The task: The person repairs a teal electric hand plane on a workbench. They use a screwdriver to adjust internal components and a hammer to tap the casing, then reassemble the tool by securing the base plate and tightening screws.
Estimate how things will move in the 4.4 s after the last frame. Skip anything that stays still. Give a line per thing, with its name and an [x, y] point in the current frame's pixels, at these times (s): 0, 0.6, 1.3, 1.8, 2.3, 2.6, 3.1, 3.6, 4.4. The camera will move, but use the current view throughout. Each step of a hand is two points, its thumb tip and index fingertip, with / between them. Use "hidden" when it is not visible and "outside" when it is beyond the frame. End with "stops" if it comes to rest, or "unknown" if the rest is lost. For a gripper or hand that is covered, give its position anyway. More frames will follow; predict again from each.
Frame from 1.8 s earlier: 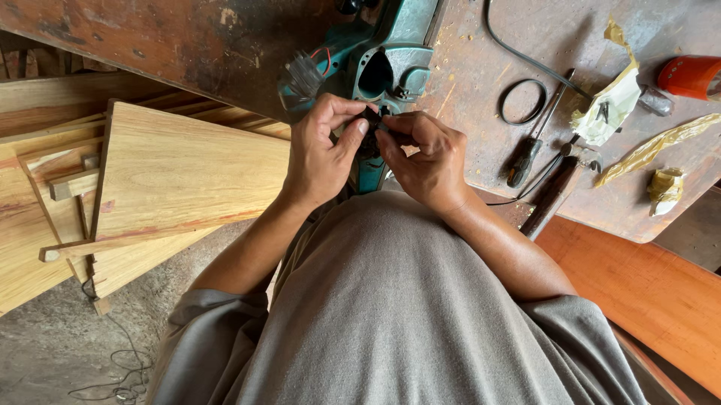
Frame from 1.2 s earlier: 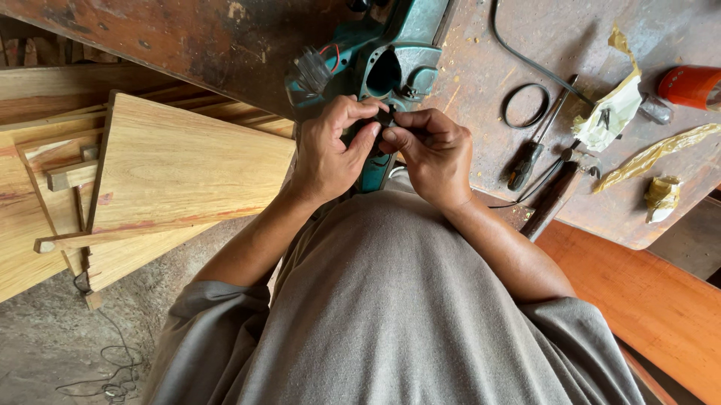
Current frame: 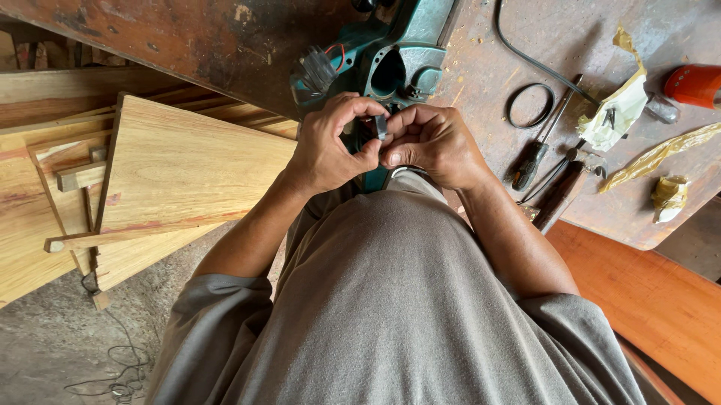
small black carbon brush holder: [379, 126] [376, 126] [381, 113] [405, 112] [412, 111] hidden hidden hidden hidden
left hand: [378, 142]/[380, 114] [373, 142]/[381, 110] [380, 122]/[391, 97] [395, 118]/[416, 92] [398, 127]/[419, 102] [402, 127]/[424, 104] [424, 129]/[442, 111] [413, 128]/[433, 107] [406, 131]/[421, 110]
right hand: [389, 154]/[387, 134] [394, 141]/[385, 131] [398, 126]/[392, 120] [412, 127]/[412, 119] [415, 124]/[414, 112] [421, 128]/[420, 114] [501, 153]/[499, 143] [460, 154]/[460, 146] [415, 151]/[413, 114]

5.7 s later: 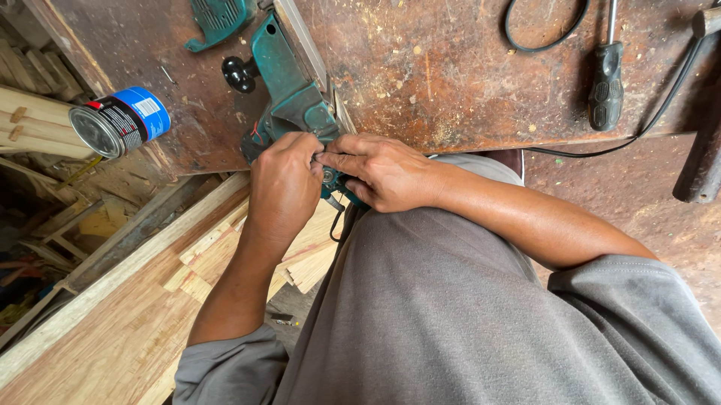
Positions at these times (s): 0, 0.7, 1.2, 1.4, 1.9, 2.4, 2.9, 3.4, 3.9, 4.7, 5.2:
black-handled screwdriver: [609, 56] [609, 56] [609, 56] [609, 56] [660, 51] [403, 217] [387, 211] [363, 223] [377, 215] [425, 183] [449, 167]
left hand: [319, 165]/[318, 151] [306, 157]/[314, 149] [301, 158]/[308, 157] [305, 162]/[312, 151] [307, 157]/[314, 147] [307, 159]/[320, 159] [305, 162]/[322, 154] [302, 161]/[318, 155] [296, 161]/[302, 158] [305, 151]/[309, 145] [313, 152]/[312, 151]
right hand: [354, 190]/[318, 161] [357, 183]/[322, 159] [335, 191]/[320, 168] [362, 202]/[342, 173] [656, 103]/[682, 64] [432, 235]/[419, 204] [415, 231]/[395, 201] [394, 250]/[373, 213] [408, 241]/[388, 203] [448, 216]/[441, 176] [472, 187]/[459, 153]

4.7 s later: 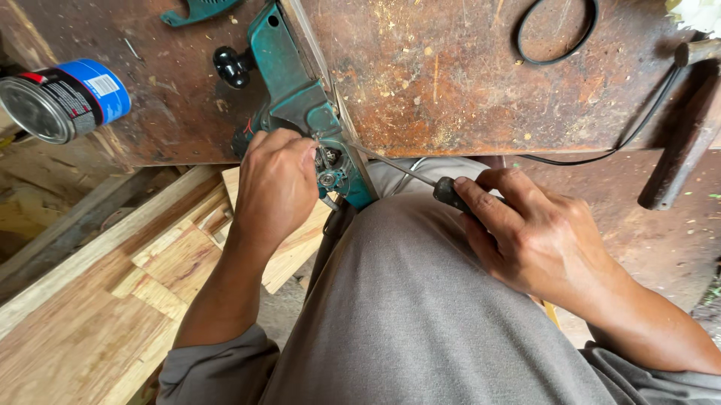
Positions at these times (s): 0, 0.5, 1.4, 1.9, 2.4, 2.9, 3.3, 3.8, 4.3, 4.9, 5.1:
black-handled screwdriver: [447, 190] [459, 172] [457, 155] [451, 150] [450, 154] [451, 185] [414, 199] [396, 209] [439, 205] [524, 140] [531, 131]
left hand: [309, 149]/[313, 143] [317, 151]/[315, 150] [329, 165]/[322, 147] [319, 160]/[314, 143] [329, 174]/[321, 143] [337, 191]/[324, 143] [328, 196]/[314, 147] [328, 194]/[312, 150] [311, 171]/[306, 167] [302, 169]/[303, 167] [309, 177]/[298, 171]
right hand: [465, 222]/[461, 183] [478, 192]/[466, 159] [467, 180]/[453, 155] [460, 174]/[460, 153] [458, 171]/[453, 147] [475, 204]/[457, 166] [440, 223]/[420, 184] [436, 242]/[405, 190] [458, 223]/[446, 186] [528, 157]/[536, 124] [531, 147]/[541, 114]

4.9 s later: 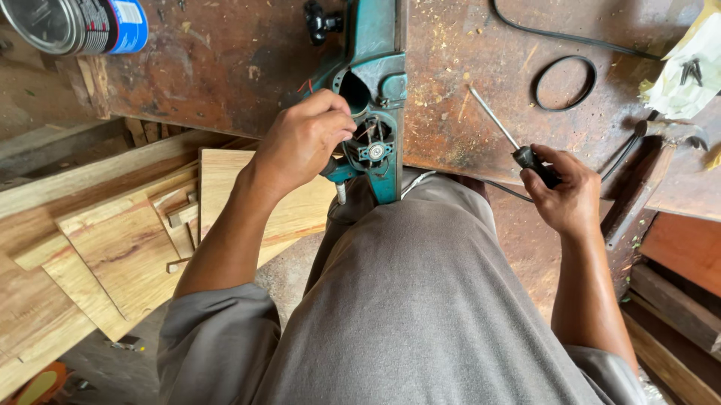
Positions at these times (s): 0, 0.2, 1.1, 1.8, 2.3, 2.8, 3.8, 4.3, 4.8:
black-handled screwdriver: [525, 158] [524, 156] [480, 163] [580, 136] stops
small black carbon brush holder: hidden [716, 90] [716, 90] [716, 90] [694, 134] [544, 214] [329, 190] [351, 171] [353, 173]
left hand: [350, 130]/[351, 127] [354, 139]/[345, 131] [313, 145]/[261, 117] [394, 194]/[391, 176] [476, 202]/[483, 181] [543, 231]/[555, 209] [334, 200]/[330, 182] [350, 180]/[350, 162] [351, 180]/[353, 163]
right hand: [524, 173]/[534, 148] [521, 170]/[533, 144] [468, 172]/[481, 162] [687, 93]/[714, 74] [703, 140]/[706, 130] [543, 224]/[538, 213] [371, 178]/[367, 171] [390, 172]/[388, 163] [380, 176]/[379, 170]

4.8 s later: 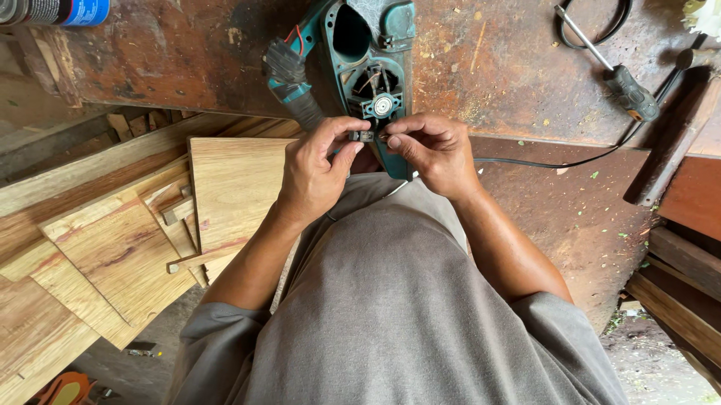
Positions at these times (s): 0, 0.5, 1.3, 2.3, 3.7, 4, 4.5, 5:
small black carbon brush holder: [360, 136] [363, 138] [367, 138] [376, 135] stops
left hand: [358, 145]/[360, 123] [361, 147]/[360, 117] [369, 151]/[355, 123] [370, 147]/[363, 115] [367, 139]/[364, 123] [370, 141]/[372, 133] [369, 137]/[367, 129] [372, 133]/[370, 123]

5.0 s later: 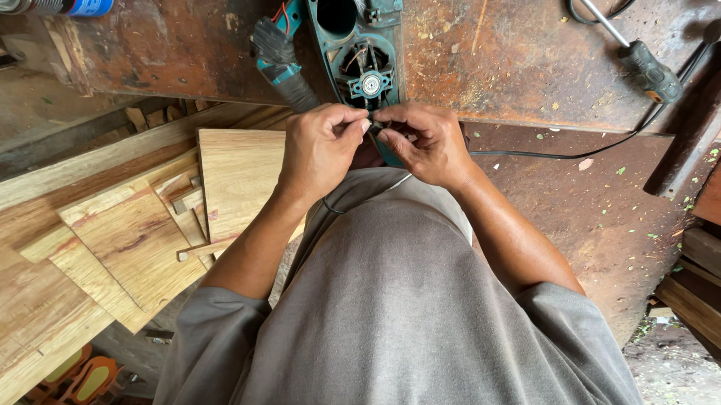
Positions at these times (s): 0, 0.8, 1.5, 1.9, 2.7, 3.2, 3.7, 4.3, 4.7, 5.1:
small black carbon brush holder: [372, 121] [376, 121] [374, 114] [366, 115] [367, 114] [365, 111] [367, 114] [365, 113] [358, 112] [364, 104]
left hand: [366, 119]/[365, 108] [370, 131]/[372, 108] [367, 130]/[358, 95] [354, 124]/[350, 107] [363, 111]/[362, 129] [367, 114]/[364, 122] [364, 117]/[359, 119] [359, 112]/[360, 118] [344, 120]/[342, 105] [349, 109]/[350, 92]
right hand: [383, 131]/[380, 115] [379, 132]/[381, 117] [379, 125]/[381, 101] [378, 121]/[384, 95] [377, 128]/[368, 101] [375, 128]/[363, 103] [372, 125]/[367, 104] [367, 125]/[364, 103] [365, 123]/[363, 100] [371, 117]/[368, 92]

